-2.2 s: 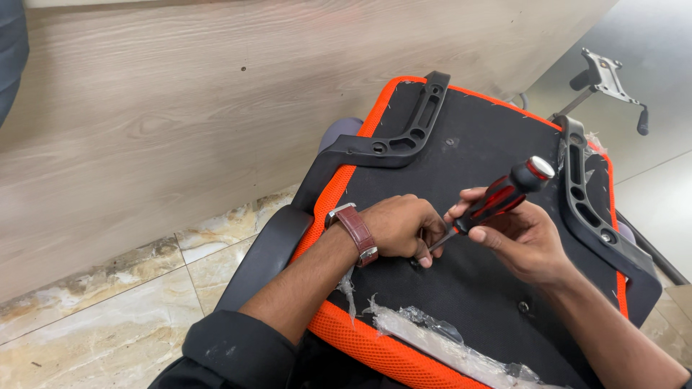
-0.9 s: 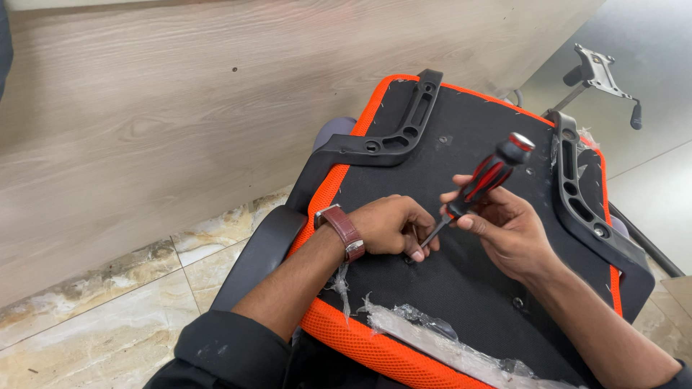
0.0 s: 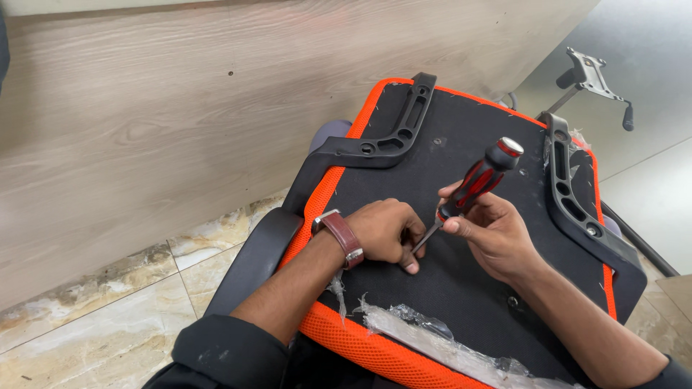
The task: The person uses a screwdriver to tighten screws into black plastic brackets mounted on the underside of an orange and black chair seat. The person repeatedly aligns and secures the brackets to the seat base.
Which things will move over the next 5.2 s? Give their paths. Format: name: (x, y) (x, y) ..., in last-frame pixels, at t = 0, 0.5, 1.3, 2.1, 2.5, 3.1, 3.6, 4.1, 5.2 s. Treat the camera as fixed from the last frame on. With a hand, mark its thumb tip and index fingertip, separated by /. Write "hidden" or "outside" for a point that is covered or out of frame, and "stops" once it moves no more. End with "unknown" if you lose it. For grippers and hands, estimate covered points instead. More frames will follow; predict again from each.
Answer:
red and black screwdriver: (475, 185) (482, 188) (470, 184) (478, 189) (484, 191) (468, 184) (471, 180) (468, 185) (491, 191)
left hand: (412, 273)/(413, 258) (420, 262)/(420, 247) (408, 265)/(421, 254) (404, 272)/(418, 255) (402, 270)/(411, 254) (416, 261)/(432, 252) (427, 259)/(433, 251) (412, 262)/(429, 254) (413, 265)/(423, 252)
right hand: (447, 225)/(440, 192) (453, 227)/(444, 192) (457, 228)/(446, 188) (452, 227)/(445, 187) (450, 233)/(441, 197) (458, 225)/(446, 183) (459, 221)/(448, 180) (462, 228)/(446, 191) (450, 237)/(444, 201)

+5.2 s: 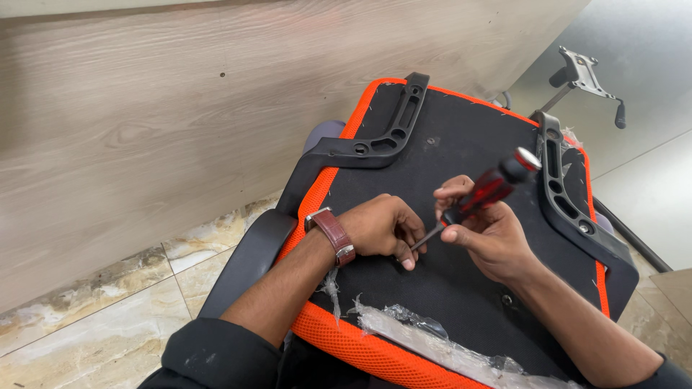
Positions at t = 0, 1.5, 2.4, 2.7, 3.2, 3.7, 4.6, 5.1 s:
red and black screwdriver: (486, 191) (482, 192) (477, 185) (468, 183) (486, 191) (476, 178) (479, 183) (483, 183)
left hand: (409, 265)/(418, 252) (394, 271)/(412, 255) (419, 253)/(427, 245) (424, 256)/(433, 240) (421, 262)/(420, 242) (420, 260)/(420, 241) (420, 246)/(433, 235) (424, 253)/(433, 237)
right hand: (445, 237)/(439, 201) (446, 235)/(437, 195) (438, 238)/(430, 200) (441, 229)/(431, 195) (435, 238)/(431, 200) (456, 218)/(452, 185) (452, 222)/(459, 185) (447, 224)/(457, 184)

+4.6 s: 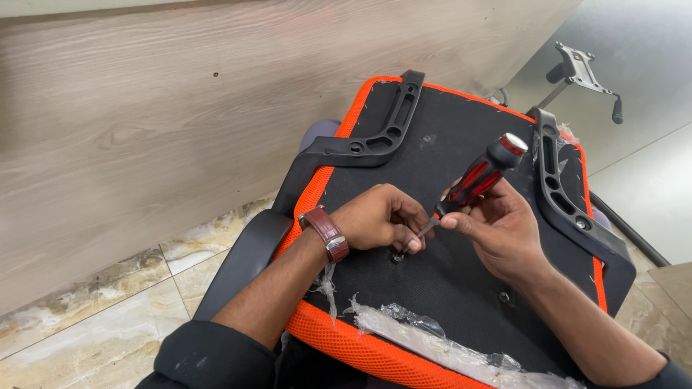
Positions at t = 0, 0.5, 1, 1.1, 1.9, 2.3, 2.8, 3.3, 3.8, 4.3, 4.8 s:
red and black screwdriver: (476, 180) (480, 181) (477, 188) (475, 186) (493, 184) (490, 181) (479, 181) (492, 191) (485, 187) (483, 181) (477, 182)
left hand: (418, 244)/(431, 233) (421, 252)/(431, 236) (418, 256)/(425, 239) (419, 259)/(433, 241) (420, 258)/(425, 239) (407, 264)/(418, 245) (394, 271)/(410, 254) (395, 271)/(409, 256) (394, 274)/(416, 254) stops
right hand: (449, 220)/(455, 183) (444, 222)/(454, 182) (455, 225)/(464, 188) (456, 224)/(456, 191) (448, 223)/(458, 181) (450, 219)/(446, 183) (450, 222)/(446, 180) (446, 234)/(440, 188) (447, 231)/(444, 181) (456, 225)/(452, 173) (456, 227)/(451, 178)

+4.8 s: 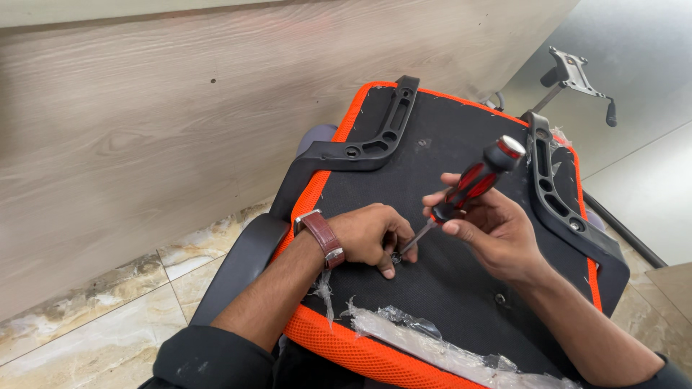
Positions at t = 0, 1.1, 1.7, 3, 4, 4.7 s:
left hand: (392, 279)/(411, 262) (394, 271)/(416, 260) (394, 275)/(404, 257) (394, 273)/(420, 259) (414, 253)/(426, 244) (394, 273)/(411, 256)

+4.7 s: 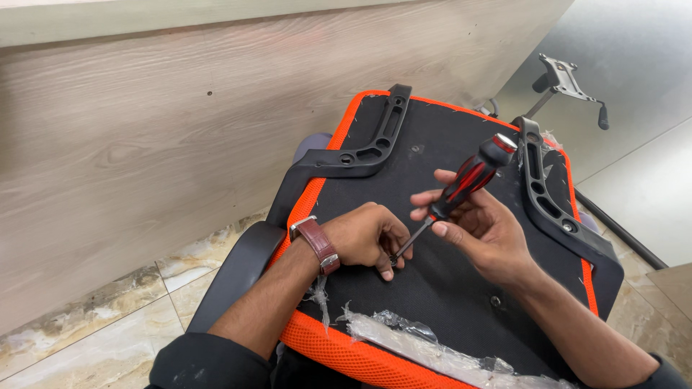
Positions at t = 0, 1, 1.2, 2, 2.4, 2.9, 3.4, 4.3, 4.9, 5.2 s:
red and black screwdriver: (468, 182) (455, 179) (463, 179) (470, 192) (468, 183) (469, 182) (468, 181) (466, 190) (469, 211) (479, 197)
left hand: (390, 277)/(406, 260) (404, 247)/(419, 241) (404, 248)/(420, 242) (408, 261)/(415, 249) (409, 263)/(417, 249) (394, 278)/(407, 261) (406, 268)/(424, 253) (413, 259)/(423, 246) (399, 263)/(417, 248) (377, 271)/(391, 242)
right hand: (440, 232)/(440, 178) (445, 227)/(436, 185) (438, 221)/(436, 183) (430, 237)/(426, 192) (438, 226)/(431, 179) (435, 225)/(428, 183) (444, 222)/(440, 183) (437, 238)/(429, 194) (432, 242)/(427, 196) (440, 224)/(436, 186)

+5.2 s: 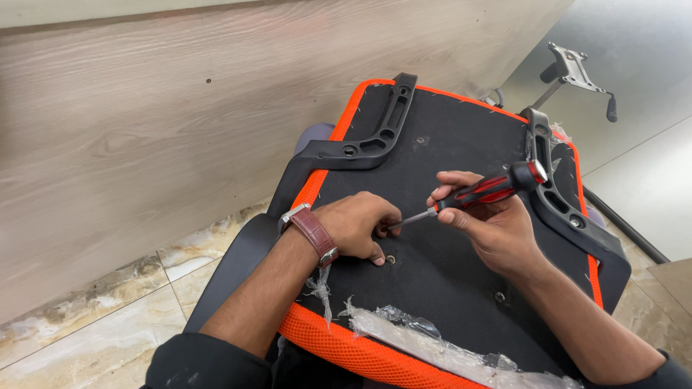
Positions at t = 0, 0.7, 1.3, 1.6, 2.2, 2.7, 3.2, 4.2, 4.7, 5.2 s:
red and black screwdriver: (487, 191) (495, 97) (428, 78) (421, 85) (422, 84) (431, 84) (435, 83) (420, 86) (428, 81) (417, 88)
small dark screw: hidden (362, 156) (355, 148) (353, 148) (355, 146) (357, 143) (357, 144) (355, 146) stops
left hand: (381, 265)/(395, 236) (352, 157)/(358, 151) (338, 148)/(360, 134) (344, 143)/(357, 137) (349, 143)/(358, 133) (354, 154)/(353, 138) (356, 152)/(359, 140) (353, 159)/(352, 142) stops
right hand: (446, 218)/(442, 179) (452, 116)/(455, 92) (393, 95)/(403, 73) (388, 99)/(397, 79) (388, 101)/(399, 79) (394, 99)/(406, 79) (399, 97)/(411, 79) (386, 105)/(397, 85) (395, 99)/(406, 77) (383, 108)/(393, 85)

